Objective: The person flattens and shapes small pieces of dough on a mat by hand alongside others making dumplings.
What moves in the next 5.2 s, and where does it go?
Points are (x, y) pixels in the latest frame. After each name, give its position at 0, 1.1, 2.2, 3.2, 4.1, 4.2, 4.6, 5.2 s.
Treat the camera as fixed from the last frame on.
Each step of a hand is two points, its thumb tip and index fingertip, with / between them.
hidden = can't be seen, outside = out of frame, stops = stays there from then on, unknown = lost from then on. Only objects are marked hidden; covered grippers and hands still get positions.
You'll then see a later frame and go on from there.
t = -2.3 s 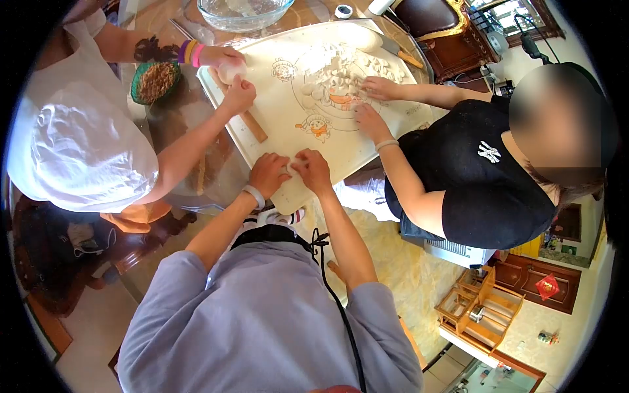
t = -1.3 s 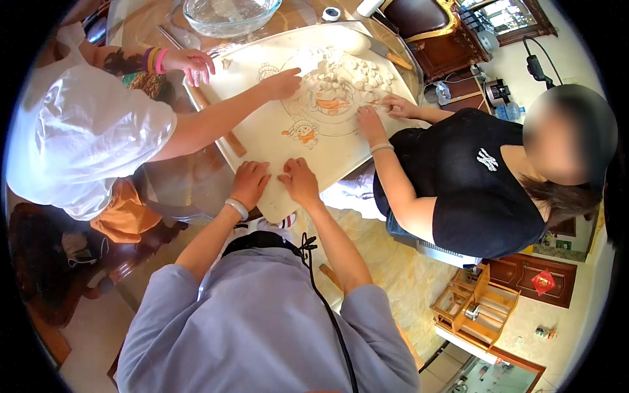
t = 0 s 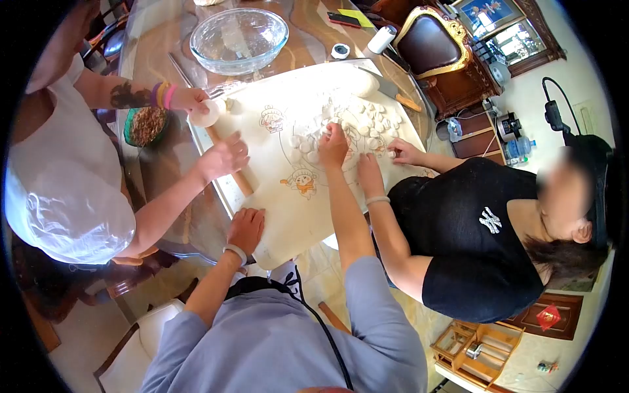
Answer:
small white dough piece: hidden (291, 188) (277, 225) stops
left hand: (263, 221)/(263, 212) (262, 219)/(263, 211) (268, 238)/(272, 222) (265, 235)/(265, 214) (269, 235)/(269, 218) (271, 236)/(271, 220) (272, 231)/(272, 218) (267, 235)/(269, 224)
right hand: (322, 132)/(327, 127) (288, 193)/(291, 188) (276, 228)/(285, 221) (275, 222)/(282, 216) (277, 219)/(283, 216) (278, 220)/(282, 218) (279, 220)/(281, 220) (277, 227)/(278, 224)

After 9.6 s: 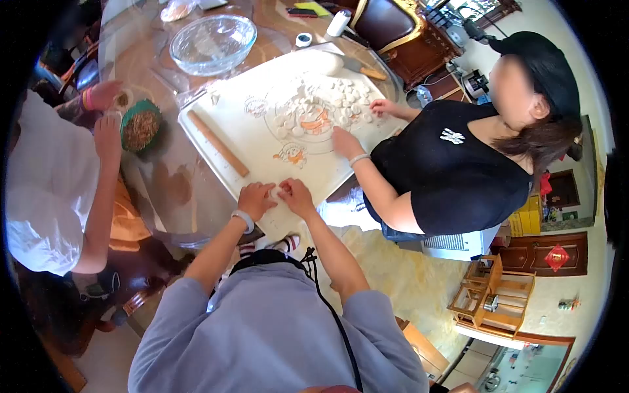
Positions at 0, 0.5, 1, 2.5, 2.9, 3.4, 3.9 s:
left hand: (275, 206)/(273, 188) (270, 218)/(274, 186) stops

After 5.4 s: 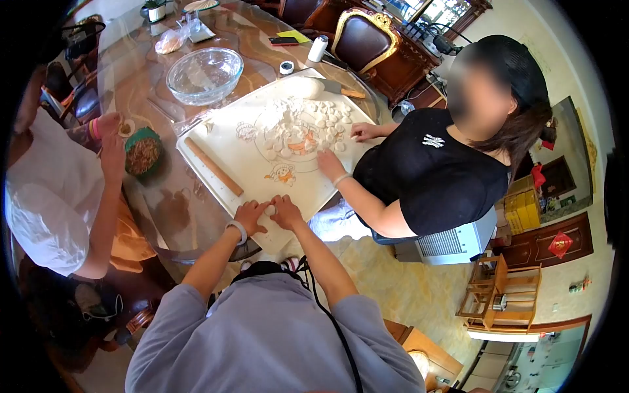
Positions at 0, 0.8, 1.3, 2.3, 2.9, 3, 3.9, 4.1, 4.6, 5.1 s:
small white dough piece: (270, 210) (270, 209) (270, 209) (272, 205) hidden hidden hidden hidden hidden (238, 209)
left hand: (264, 232)/(269, 203) (264, 233)/(269, 202) (265, 233)/(268, 202) (264, 232)/(267, 200) (253, 221)/(260, 190) (249, 218)/(256, 187) (255, 213)/(264, 183) (250, 204)/(259, 179) (228, 230)/(229, 192) (232, 233)/(228, 191)
right hand: (271, 218)/(274, 203) (271, 218)/(274, 202) (270, 218)/(274, 202) (273, 209)/(277, 203) (327, 250)/(327, 248) (337, 261)/(337, 258) (325, 269)/(327, 268) (279, 216)/(283, 213) (261, 203)/(264, 198) (239, 216)/(240, 205)

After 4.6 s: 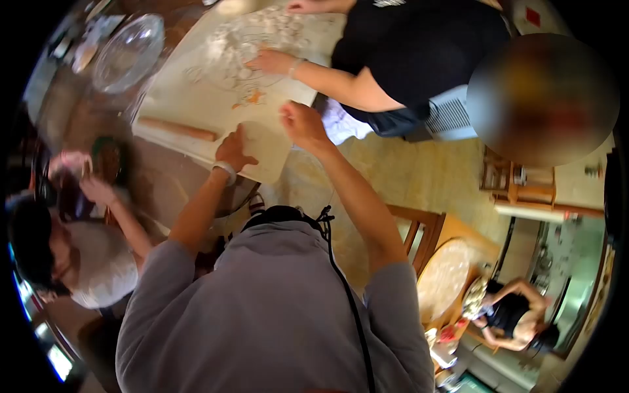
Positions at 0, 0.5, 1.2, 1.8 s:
small white dough piece: hidden (256, 135) (257, 113) (256, 124)
left hand: (252, 162)/(237, 124) (259, 162)/(237, 123) (263, 143)/(243, 120) (253, 124)/(248, 120)
right hand: (281, 116)/(282, 110) (260, 140)/(257, 130) (265, 114)/(263, 105) (261, 123)/(263, 118)

